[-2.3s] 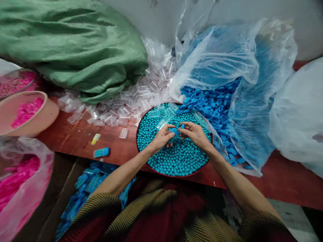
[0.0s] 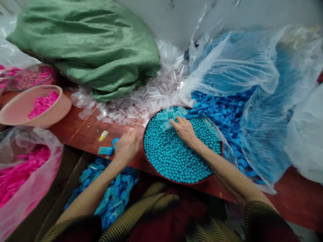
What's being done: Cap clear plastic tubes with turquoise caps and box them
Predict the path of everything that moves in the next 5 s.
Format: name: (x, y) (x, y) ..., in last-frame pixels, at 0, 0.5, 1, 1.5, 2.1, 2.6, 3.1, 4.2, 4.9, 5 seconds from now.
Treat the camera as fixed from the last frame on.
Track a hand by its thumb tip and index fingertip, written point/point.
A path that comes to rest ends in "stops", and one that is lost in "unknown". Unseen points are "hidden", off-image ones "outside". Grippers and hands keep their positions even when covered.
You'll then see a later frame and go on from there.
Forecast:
clear plastic tube: hidden hidden (175, 131) (168, 137) (184, 138) (176, 136) hidden (187, 133) (185, 135) (183, 136)
left hand: (140, 137)/(139, 129) (164, 127)/(167, 125) (173, 130)/(173, 130) (179, 123)/(176, 130) (178, 122)/(172, 114) (176, 141)/(174, 141) (183, 145)/(182, 145) (195, 135)/(192, 134) (188, 136)/(191, 128) (187, 135)/(189, 127)
right hand: (176, 125)/(171, 121) (173, 125)/(172, 127) (179, 132)/(181, 135) (172, 139)/(175, 144) (185, 133)/(185, 134) (192, 118)/(189, 118) (196, 129)/(196, 126) (195, 132)/(190, 129) (192, 136)/(186, 137) (192, 138)/(186, 135)

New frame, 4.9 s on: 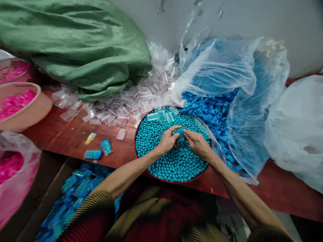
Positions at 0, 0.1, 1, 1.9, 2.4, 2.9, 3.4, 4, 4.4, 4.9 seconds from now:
clear plastic tube: (176, 134) (175, 135) (175, 141) (103, 144) stops
blue plastic cap: (181, 132) (179, 132) (176, 135) (106, 142) stops
clear plastic tube: hidden hidden hidden hidden hidden hidden (181, 134) (170, 137) (170, 140) (170, 137)
left hand: (179, 135)/(182, 128) (179, 134)/(180, 127) (178, 139)/(179, 133) (136, 135)/(135, 132) (174, 131)/(168, 128) (167, 143)/(166, 141) (183, 137)/(183, 138) (177, 137)/(176, 137) (173, 141)/(172, 141) (173, 138)/(174, 133)
right hand: (183, 136)/(178, 136) (183, 137)/(177, 134) (169, 146)/(175, 131) unknown

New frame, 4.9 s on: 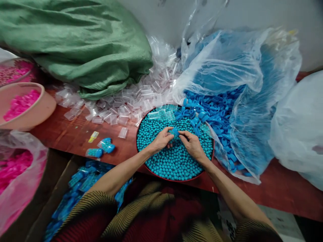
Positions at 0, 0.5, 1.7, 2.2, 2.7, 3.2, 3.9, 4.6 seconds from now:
clear plastic tube: (172, 135) (172, 136) (165, 142) (146, 147) (127, 153) (106, 159) stops
blue plastic cap: (175, 131) (175, 134) (164, 137) (148, 145) (130, 153) (112, 162) stops
left hand: (175, 137)/(176, 131) (176, 137)/(175, 131) (164, 142)/(166, 137) (112, 143)/(110, 141) (135, 129)/(134, 125) (175, 138)/(175, 135) (182, 133)/(182, 131) (183, 134)/(184, 133)
right hand: (180, 135)/(175, 133) (180, 139)/(176, 136) (163, 152)/(165, 135) (166, 149)/(163, 142) (187, 128)/(185, 124) (182, 119)/(180, 116) (190, 136)/(189, 134) (190, 128)/(188, 131)

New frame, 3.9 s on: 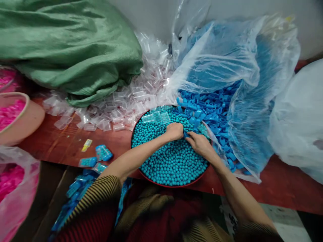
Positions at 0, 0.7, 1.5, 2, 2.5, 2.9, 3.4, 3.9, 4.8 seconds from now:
clear plastic tube: hidden hidden (174, 136) (172, 137) (171, 137) (172, 137) (170, 139) (167, 141) (168, 143)
blue plastic cap: (186, 135) (183, 133) (178, 131) (175, 132) (174, 132) (174, 131) (173, 137) (172, 141) (169, 138)
left hand: (178, 135)/(178, 133) (179, 135)/(180, 135) (181, 136)/(176, 136) (177, 137)/(173, 137) (174, 136)/(173, 136) (173, 135)/(175, 134) (174, 144)/(175, 131) (171, 144)/(170, 136) (170, 143)/(170, 130)
right hand: (187, 137)/(185, 135) (186, 130)/(184, 132) (180, 133)/(176, 129) (178, 135)/(174, 130) (178, 135)/(173, 130) (177, 133)/(175, 134) (177, 139)/(175, 141) (176, 140)/(175, 131) (164, 151)/(167, 131)

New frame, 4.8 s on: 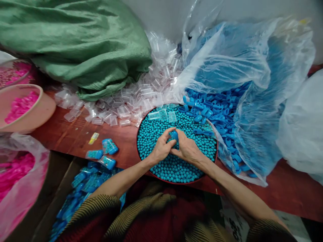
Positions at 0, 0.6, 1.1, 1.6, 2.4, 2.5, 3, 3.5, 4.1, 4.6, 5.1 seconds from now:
clear plastic tube: (174, 141) (173, 140) (124, 140) (124, 141) stops
blue plastic cap: (174, 135) (173, 134) (131, 139) stops
clear plastic tube: hidden hidden hidden hidden hidden hidden hidden (183, 132) (177, 136) (178, 137) (179, 133)
blue plastic cap: hidden hidden hidden hidden hidden hidden hidden (190, 130) (181, 133) stops
left hand: (176, 140)/(176, 128) (177, 138)/(175, 132) (129, 137)/(131, 132) (173, 120)/(178, 119) (186, 137)/(186, 135) (185, 136)/(185, 133) (191, 134)/(191, 134) (189, 134)/(187, 132) (182, 136)/(181, 128) (182, 138)/(181, 133) (180, 139)/(182, 127)
right hand: (169, 147)/(172, 128) (166, 147)/(172, 131) (174, 140)/(172, 133) (199, 134)/(198, 131) (193, 134)/(193, 133) (193, 135)/(194, 133) (196, 130)/(194, 128) (190, 132)/(185, 130) (185, 134)/(180, 129) (184, 137)/(175, 130) (185, 132)/(182, 125)

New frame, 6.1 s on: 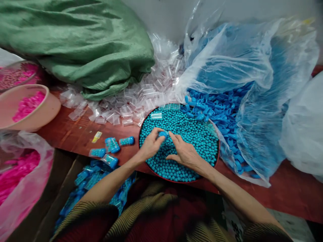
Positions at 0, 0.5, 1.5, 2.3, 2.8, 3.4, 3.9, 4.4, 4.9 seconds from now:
clear plastic tube: (161, 137) (116, 129) stops
blue plastic cap: (164, 134) (115, 124) stops
clear plastic tube: (162, 134) (162, 134) hidden (172, 133) stops
blue plastic cap: hidden hidden hidden hidden (187, 134) (174, 131) stops
left hand: (164, 137)/(164, 133) (140, 133)/(146, 127) unknown
right hand: (168, 153)/(168, 132) (169, 143)/(165, 133) (187, 116)/(187, 115) (182, 131)/(184, 129) (184, 128)/(187, 128) (179, 135)/(174, 131) (179, 133)/(177, 136) (180, 138)/(176, 136) (169, 145)/(171, 126)

